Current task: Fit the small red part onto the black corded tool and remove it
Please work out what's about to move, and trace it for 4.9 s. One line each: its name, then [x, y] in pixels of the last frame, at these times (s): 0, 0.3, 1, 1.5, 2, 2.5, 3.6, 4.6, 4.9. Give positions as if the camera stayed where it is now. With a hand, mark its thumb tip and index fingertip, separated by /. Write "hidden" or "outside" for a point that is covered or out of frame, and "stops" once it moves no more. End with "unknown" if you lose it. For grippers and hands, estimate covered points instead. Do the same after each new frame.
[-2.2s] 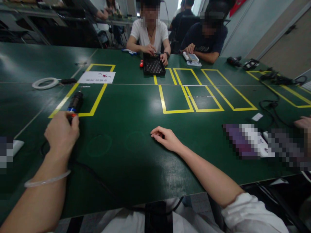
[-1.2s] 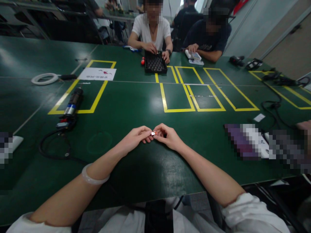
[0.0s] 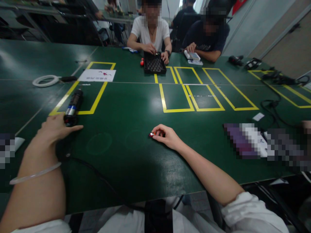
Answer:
black corded electric screwdriver: [72, 110] [77, 108] [140, 116] [146, 119] [147, 118] [143, 115] [71, 107] [66, 107] [66, 107]
small red part: [152, 135] [152, 135] [153, 131] [152, 132] [151, 132] [139, 131] [72, 122] [149, 133] [151, 134]
left hand: [84, 123]/[67, 118] [90, 123]/[77, 116] [147, 137]/[142, 118] [151, 139]/[146, 121] [152, 137]/[145, 120] [142, 132]/[138, 117] [78, 121]/[58, 113] [150, 132]/[152, 125] [150, 131]/[153, 126]

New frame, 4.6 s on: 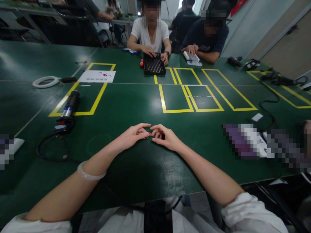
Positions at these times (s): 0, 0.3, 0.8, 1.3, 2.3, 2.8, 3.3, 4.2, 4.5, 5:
black corded electric screwdriver: [69, 111] [69, 111] [69, 111] [69, 111] [69, 111] [69, 111] [69, 111] [142, 119] [144, 119] [145, 119]
left hand: [151, 133]/[152, 126] [150, 132]/[153, 127] [152, 134]/[151, 136] [153, 135]/[152, 134] [152, 136]/[152, 134] [101, 116]/[85, 105] [83, 122]/[67, 119] [150, 138]/[144, 122] stops
right hand: [153, 141]/[150, 131] [151, 139]/[152, 136] [152, 134]/[153, 135] [153, 134]/[153, 134] [153, 136]/[153, 133] [154, 137]/[153, 133] [153, 138]/[152, 135] [155, 136]/[154, 133] [155, 135]/[154, 132] [153, 134]/[150, 133]

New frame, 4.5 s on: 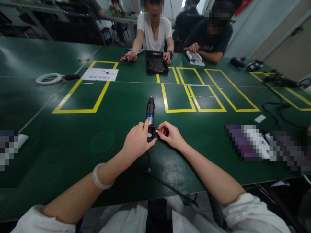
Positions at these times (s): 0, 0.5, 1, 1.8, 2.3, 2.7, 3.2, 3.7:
black corded electric screwdriver: [151, 118] [152, 118] [152, 116] [89, 106] [83, 106] stops
small red part: [158, 131] [154, 132] [151, 132] [87, 120] [81, 119] [100, 109] [158, 131] [159, 130]
left hand: [155, 138]/[149, 121] [155, 137]/[149, 121] [152, 132]/[147, 118] [92, 118]/[79, 110] [88, 118]/[75, 116] [95, 111]/[90, 107] [161, 130]/[158, 127] [161, 132]/[158, 132]

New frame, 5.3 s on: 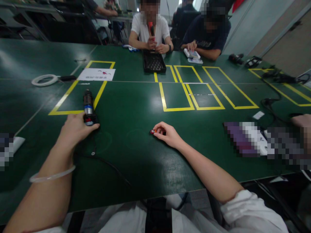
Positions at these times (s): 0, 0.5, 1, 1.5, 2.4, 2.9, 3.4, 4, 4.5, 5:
black corded electric screwdriver: [88, 108] [142, 115] [148, 118] [147, 117] [95, 110] [67, 110] [66, 110] stops
small red part: [153, 132] [154, 130] [152, 131] [151, 131] [97, 124] [71, 124] [65, 119] [151, 133] stops
left hand: [103, 124]/[92, 117] [146, 135]/[141, 119] [153, 138]/[147, 121] [154, 134]/[147, 121] [102, 121]/[90, 113] [79, 121]/[61, 115] [75, 120]/[65, 118] [152, 134]/[152, 128] [150, 128]/[151, 132] [153, 134]/[152, 132]

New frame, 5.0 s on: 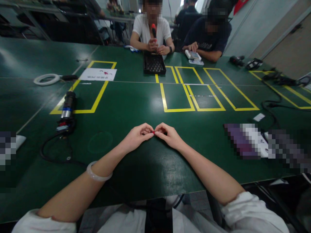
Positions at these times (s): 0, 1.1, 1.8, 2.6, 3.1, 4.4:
black corded electric screwdriver: [67, 111] [68, 110] [117, 109] [151, 119] [150, 118] [84, 107]
small red part: [154, 132] [154, 133] [153, 132] [155, 131] [155, 131] [84, 120]
left hand: [155, 135]/[153, 133] [82, 123]/[66, 119] [126, 125]/[116, 113] [153, 138]/[148, 121] [155, 136]/[148, 120] [90, 118]/[76, 110]

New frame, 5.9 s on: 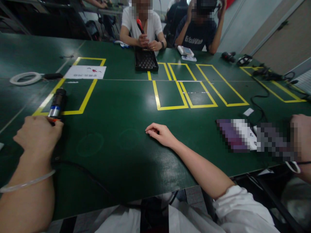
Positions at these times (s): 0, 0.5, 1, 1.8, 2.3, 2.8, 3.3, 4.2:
black corded electric screwdriver: hidden [53, 109] [53, 109] [53, 109] [53, 109] [53, 109] [50, 110] [137, 117]
small red part: hidden [109, 117] [144, 133] [145, 131] [144, 131] [142, 132] [141, 132] [144, 132]
right hand: [148, 132]/[146, 132] [148, 132]/[145, 130] [145, 137]/[144, 133] [146, 129]/[148, 133] [145, 131]/[147, 135] [142, 135]/[142, 132] [141, 134]/[141, 130] [144, 135]/[145, 134]

